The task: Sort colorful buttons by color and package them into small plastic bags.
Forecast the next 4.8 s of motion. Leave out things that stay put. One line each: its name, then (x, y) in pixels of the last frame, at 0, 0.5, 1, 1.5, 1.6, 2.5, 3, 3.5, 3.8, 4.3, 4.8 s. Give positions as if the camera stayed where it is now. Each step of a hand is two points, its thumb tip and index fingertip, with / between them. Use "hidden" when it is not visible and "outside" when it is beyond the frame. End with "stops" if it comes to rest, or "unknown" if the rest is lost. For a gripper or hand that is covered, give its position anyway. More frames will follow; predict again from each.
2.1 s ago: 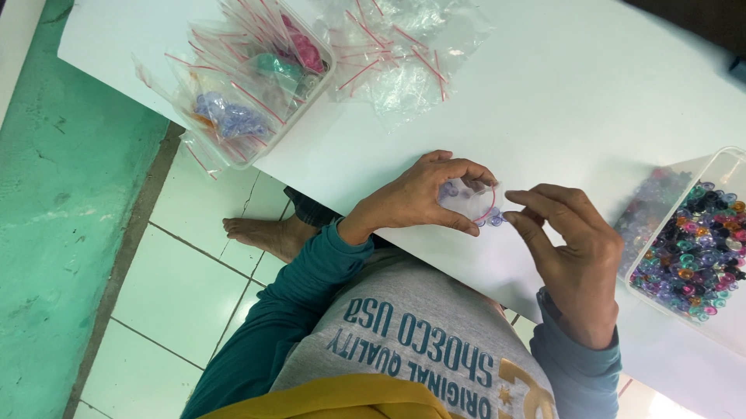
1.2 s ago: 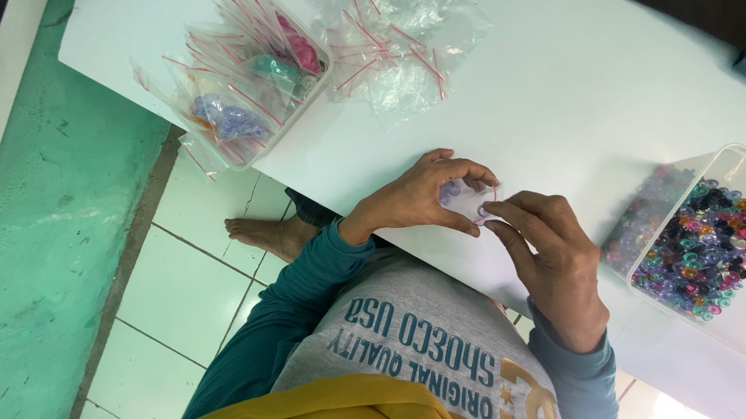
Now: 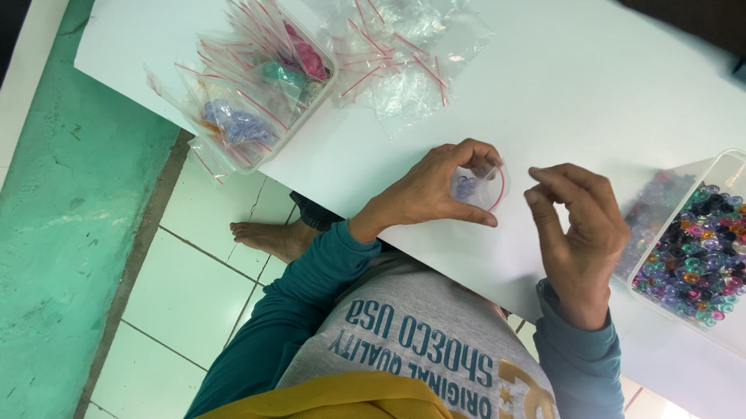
small clear zip bag of purple buttons: (478, 186) (524, 127) (561, 126) (559, 124) (555, 125) (564, 111) (559, 115) (555, 122) (559, 134) (562, 145) (544, 142)
left hand: (495, 228)/(501, 162) (568, 111)/(542, 85) (544, 126)/(539, 122) (545, 127)/(539, 123) (542, 126)/(535, 122) (545, 126)/(544, 123) (546, 131)/(538, 139) (555, 139)/(550, 144) (551, 150)/(550, 149) (551, 156)/(548, 156) (549, 132)/(551, 128)
right hand: (530, 187)/(535, 173) (523, 135)/(537, 132) (539, 130)/(546, 133) (547, 130)/(547, 139) (554, 126)/(552, 134) (560, 129)/(551, 140) (577, 128)/(573, 133) (573, 130)/(573, 132) (580, 130)/(583, 132) (560, 133)/(566, 133) (574, 135)/(578, 132)

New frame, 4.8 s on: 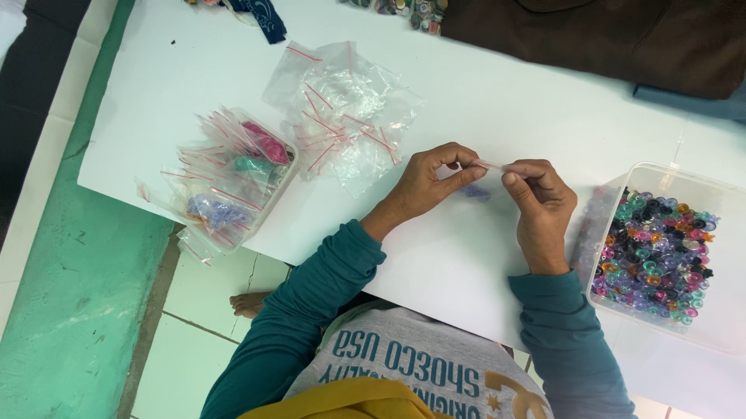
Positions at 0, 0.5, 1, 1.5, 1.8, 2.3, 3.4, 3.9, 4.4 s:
small clear zip bag of purple buttons: (487, 179) (492, 182) (479, 182) (455, 174) (389, 170) (232, 165) (239, 154) stops
left hand: (481, 173)/(483, 169) (481, 174)/(483, 170) (472, 168)/(476, 164) (418, 162)/(422, 139) (278, 230)/(269, 208) (223, 238)/(199, 211) (177, 160)/(139, 131) (297, 172)/(272, 155) (634, 228)/(638, 241)
right hand: (504, 171)/(507, 168) (512, 172)/(510, 176) (463, 190)/(469, 193) (442, 192)/(442, 189) (366, 191)/(367, 186) (198, 191)/(179, 168) (436, 313)/(416, 275) (716, 327)/(702, 292) (686, 253)/(674, 237)

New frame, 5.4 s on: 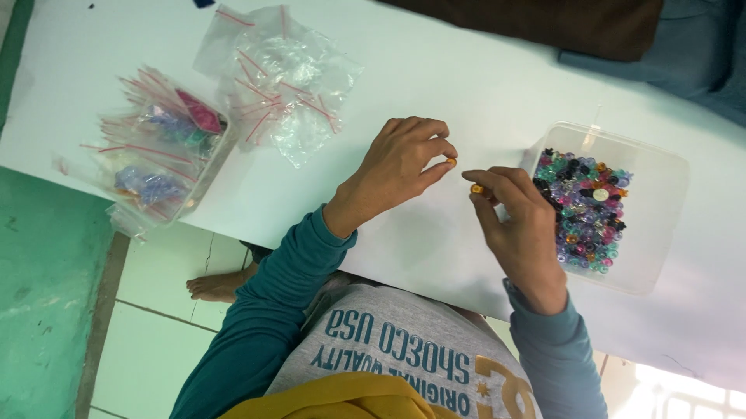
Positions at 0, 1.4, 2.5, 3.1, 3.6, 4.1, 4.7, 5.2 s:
orange button: (451, 162) (415, 161) stops
orange button: (477, 189) (429, 164) stops
orange button: hidden hidden hidden hidden hidden hidden (428, 192) (406, 202)
orange button: hidden hidden hidden hidden hidden hidden (476, 212) (418, 203)
left hand: (448, 168)/(450, 160) (534, 176)/(537, 182) (408, 186)/(408, 177) (465, 191)/(470, 184) (533, 196)/(531, 206) (534, 192)/(535, 199) (427, 195)/(420, 188) (405, 205)/(400, 198)
right hand: (477, 196)/(469, 175) (554, 213)/(558, 208) (429, 193)/(431, 184) (490, 213)/(486, 203) (545, 227)/(548, 227) (555, 222)/(555, 223) (479, 216)/(482, 208) (422, 205)/(426, 200)

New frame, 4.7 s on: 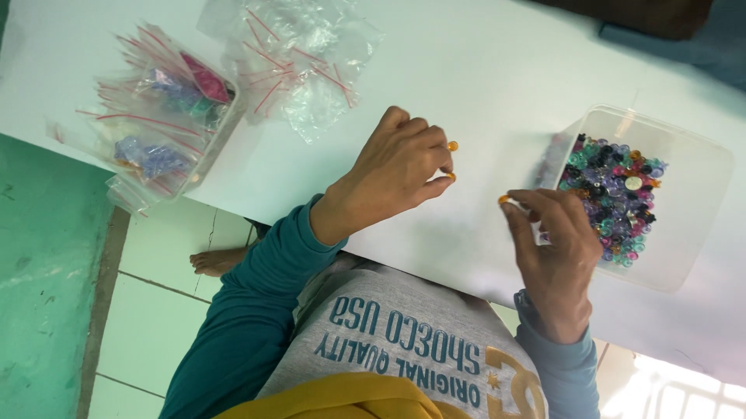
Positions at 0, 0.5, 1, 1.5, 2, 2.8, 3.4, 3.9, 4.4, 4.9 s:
orange button: (451, 176) (423, 185) (427, 176) stops
orange button: (504, 200) (438, 187) hidden hidden hidden (440, 183) stops
left hand: (450, 179)/(443, 171) (423, 188)/(418, 181) (530, 206)/(528, 198) (582, 175)/(575, 196) (587, 165)/(581, 184) (421, 208)/(415, 197) (479, 202)/(479, 189) (574, 176)/(569, 196) (573, 166)/(569, 185) (568, 187)/(560, 177)
right hand: (506, 204)/(511, 196) (442, 189)/(447, 183) (581, 225)/(579, 214) (597, 233)/(589, 222) (596, 214)/(606, 216) (446, 211)/(455, 202) (500, 228)/(502, 218) (605, 205)/(600, 208) (598, 199)/(608, 187) (590, 202)/(600, 194)

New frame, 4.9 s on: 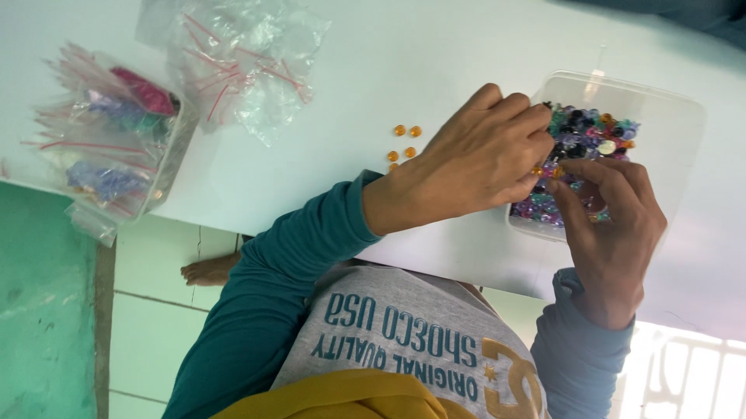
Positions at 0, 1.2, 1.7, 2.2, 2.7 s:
orange button: (537, 170) hidden hidden hidden (378, 203)
orange button: (556, 172) hidden hidden hidden (397, 210)
left hand: (531, 166)/(521, 157) (530, 161)/(529, 185) (536, 154)/(533, 172) (545, 145)/(542, 161) (459, 121)/(447, 101)
right hand: (556, 179)/(564, 170) (578, 188)/(573, 176) (560, 189)/(566, 184) (574, 178)/(581, 166) (537, 161)/(539, 153)

